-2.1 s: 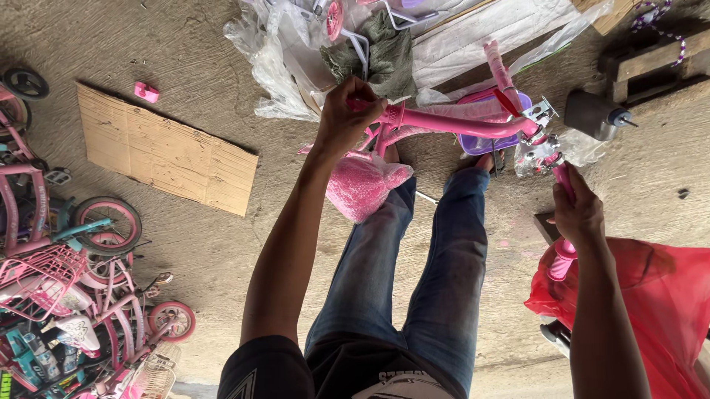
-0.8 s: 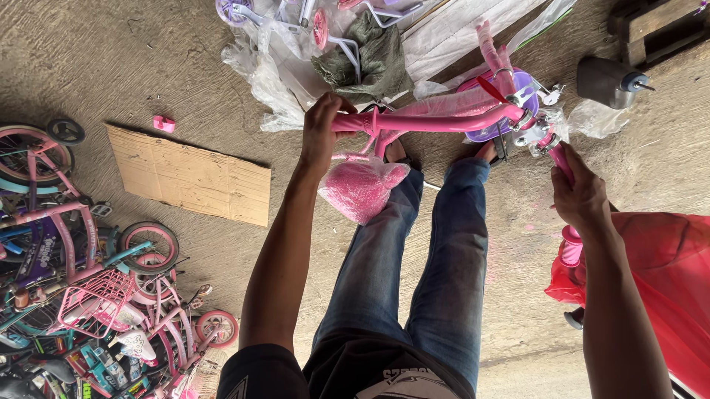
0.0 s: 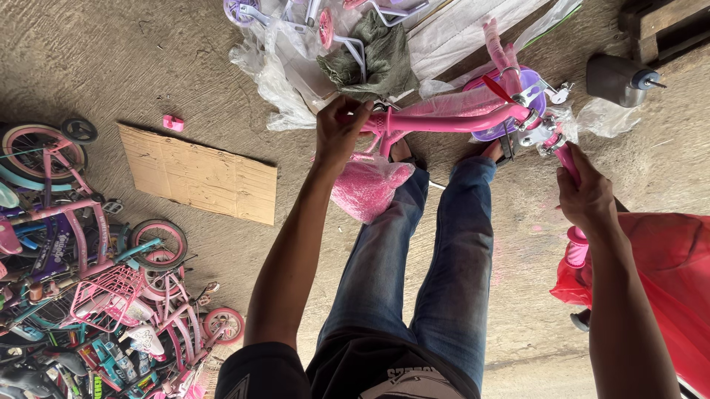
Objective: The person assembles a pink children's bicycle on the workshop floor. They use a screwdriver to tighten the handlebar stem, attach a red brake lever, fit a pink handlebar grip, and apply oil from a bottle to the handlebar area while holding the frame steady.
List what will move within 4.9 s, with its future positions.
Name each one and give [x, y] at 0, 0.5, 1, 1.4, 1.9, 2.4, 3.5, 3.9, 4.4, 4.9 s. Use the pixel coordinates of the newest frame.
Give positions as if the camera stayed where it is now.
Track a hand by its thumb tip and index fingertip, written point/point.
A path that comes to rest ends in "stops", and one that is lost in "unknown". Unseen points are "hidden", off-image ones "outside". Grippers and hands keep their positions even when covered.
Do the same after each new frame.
pink handlebar grip: [367, 122] [381, 119] [386, 116] [387, 115] [382, 106] [386, 105] [393, 120] [405, 131] [403, 127] [410, 117]
left hand: [369, 102]/[366, 108] [362, 81]/[384, 91] [364, 83]/[388, 83] [378, 88]/[390, 82] [371, 76]/[363, 112] [378, 88]/[373, 94] [400, 128]/[395, 116] [408, 153]/[396, 145] [408, 138]/[404, 132] [407, 132]/[416, 121]
right hand: [559, 169]/[568, 143] [555, 177]/[567, 150] [552, 176]/[563, 148] [553, 176]/[564, 147] [552, 169]/[562, 143] [550, 168]/[562, 140] [549, 171]/[560, 144] [547, 177]/[558, 150] [544, 176]/[554, 148] [546, 170]/[557, 142]

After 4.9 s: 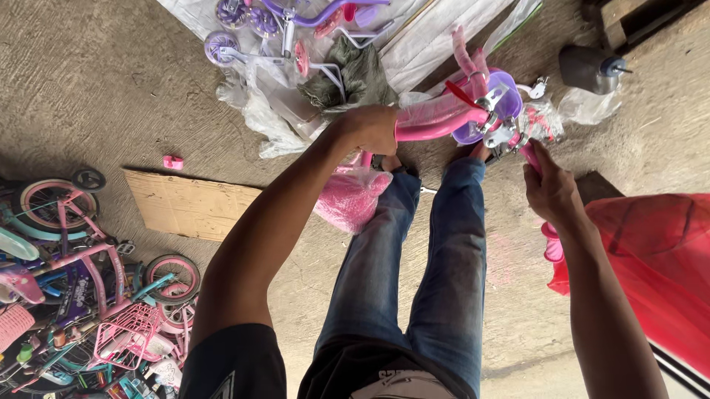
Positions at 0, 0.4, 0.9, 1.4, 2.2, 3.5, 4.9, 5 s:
pink children's bicycle frame with handlebar: [446, 121] [442, 113] [438, 111] [448, 124] [442, 120] [429, 124] [423, 135] [423, 136]
pink handlebar grip: [384, 133] [384, 122] [385, 118] [395, 137] [388, 136] [393, 135] hidden hidden
red brake lever: [463, 96] [463, 96] [463, 96] [463, 96] [466, 80] [440, 80] [389, 114] [379, 114]
left hand: [382, 148]/[391, 136] [391, 125]/[386, 116] [390, 120]/[389, 113] [402, 141]/[398, 127] [387, 131]/[390, 119] [396, 117]/[395, 113] [408, 132]/[406, 118] [415, 145]/[407, 118]
right hand: [526, 167]/[532, 139] [526, 156]/[533, 127] [523, 152]/[531, 123] [503, 88]/[507, 67] [463, 91]/[466, 80] [440, 85]/[449, 89] [426, 121]/[419, 106] [420, 119]/[414, 105]

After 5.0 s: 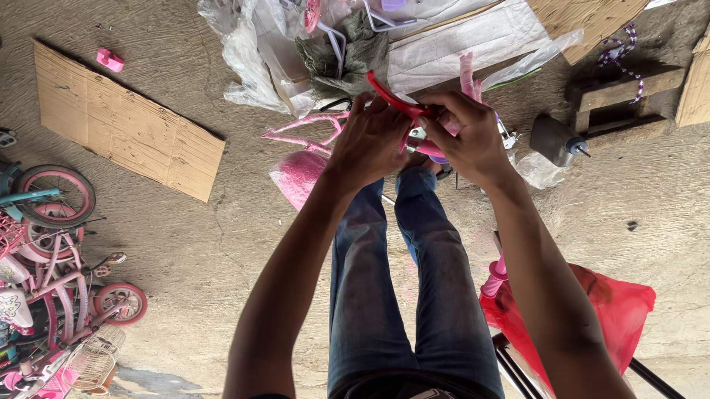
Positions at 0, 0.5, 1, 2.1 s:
pink children's bicycle frame with handlebar: [422, 140] [452, 137] [447, 135] [440, 136]
pink handlebar grip: hidden hidden [375, 133] [370, 115]
red brake lever: [395, 100] [378, 110] [366, 102] [377, 80]
left hand: [409, 146]/[414, 116] [399, 156]/[405, 120] [393, 145]/[399, 95] [380, 131]/[412, 74]
right hand: [425, 122]/[426, 106] [390, 161]/[414, 122] [387, 204]/[408, 177] [441, 174]/[470, 172]

